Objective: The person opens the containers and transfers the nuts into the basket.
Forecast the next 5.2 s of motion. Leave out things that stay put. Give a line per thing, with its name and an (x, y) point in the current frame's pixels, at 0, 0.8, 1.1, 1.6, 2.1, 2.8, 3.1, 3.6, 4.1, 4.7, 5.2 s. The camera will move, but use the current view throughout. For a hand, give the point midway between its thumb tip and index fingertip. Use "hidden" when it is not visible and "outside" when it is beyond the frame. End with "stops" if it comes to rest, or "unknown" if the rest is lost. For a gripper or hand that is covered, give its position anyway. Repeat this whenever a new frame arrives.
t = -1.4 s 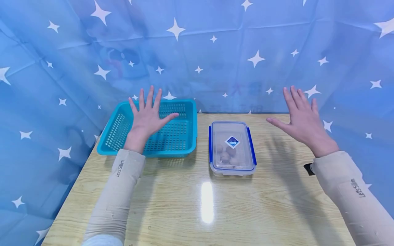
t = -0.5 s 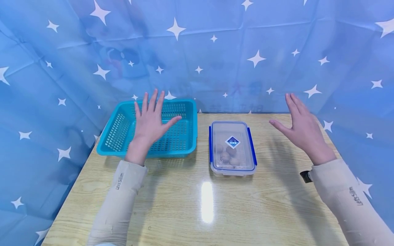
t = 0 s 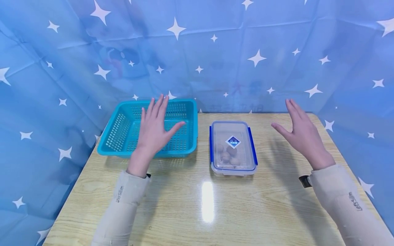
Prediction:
left hand: (181, 109) (193, 121) (202, 130) (218, 144) (227, 153) (226, 158) stops
right hand: (285, 111) (280, 121) (277, 124) (270, 130) (263, 135) (259, 137) (258, 137) (256, 139) (254, 139) (256, 138) (257, 138)

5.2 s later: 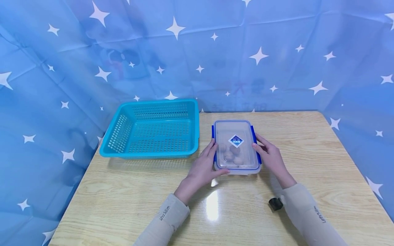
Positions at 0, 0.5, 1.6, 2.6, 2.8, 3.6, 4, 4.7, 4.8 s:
right hand: (260, 138) (261, 138) (262, 137) (266, 139) (261, 141) (255, 152) stops

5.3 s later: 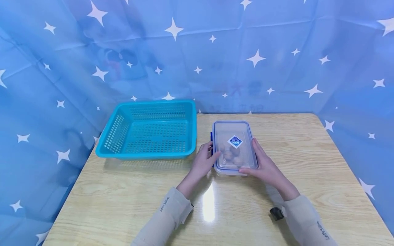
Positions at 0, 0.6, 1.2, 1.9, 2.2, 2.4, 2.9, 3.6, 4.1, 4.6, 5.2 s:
right hand: (252, 154) (256, 148) (257, 147) (258, 146) (258, 146) (257, 146) (257, 146) (258, 146) (258, 146) (259, 146) (262, 145)

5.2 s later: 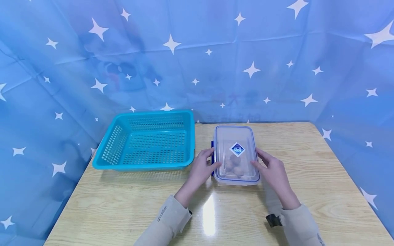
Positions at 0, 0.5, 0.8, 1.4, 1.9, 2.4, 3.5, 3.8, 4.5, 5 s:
clear plastic lid with blue seal: (237, 153) (239, 151) (241, 148) (244, 141) (247, 138) (247, 144) (255, 141) (263, 143) (281, 163) (285, 173)
left hand: (222, 155) (224, 151) (224, 149) (224, 145) (223, 146) (227, 149) (239, 152) (248, 156) (269, 174) (273, 181)
right hand: (260, 154) (265, 153) (270, 150) (279, 146) (282, 145) (279, 147) (293, 148) (302, 151) (317, 168) (319, 177)

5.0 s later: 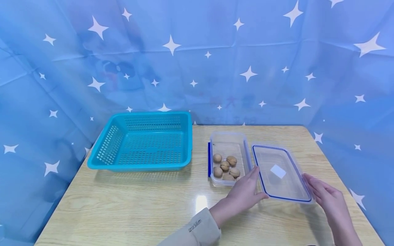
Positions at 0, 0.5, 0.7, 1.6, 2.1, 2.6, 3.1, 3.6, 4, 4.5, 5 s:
brown walnut: (231, 161) (231, 161) (231, 161) (231, 161) (231, 161) (231, 161) (231, 161) (234, 161) (238, 164) (239, 160) (239, 150)
left hand: (269, 181) (278, 184) (281, 187) (289, 184) (280, 178) (251, 164) (232, 149) (245, 157) (247, 164) (246, 159) (245, 149)
right hand: (313, 178) (314, 178) (315, 179) (308, 171) (275, 160) (249, 163) (247, 167) stops

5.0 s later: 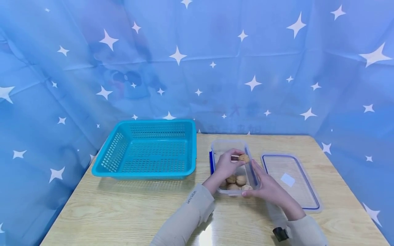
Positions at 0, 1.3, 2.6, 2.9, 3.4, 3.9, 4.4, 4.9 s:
brown walnut: (244, 159) (183, 109) (184, 141) (184, 143) (183, 147) stops
left hand: (251, 157) (187, 109) (188, 139) (189, 141) (189, 147) (191, 146) (189, 137) (194, 132)

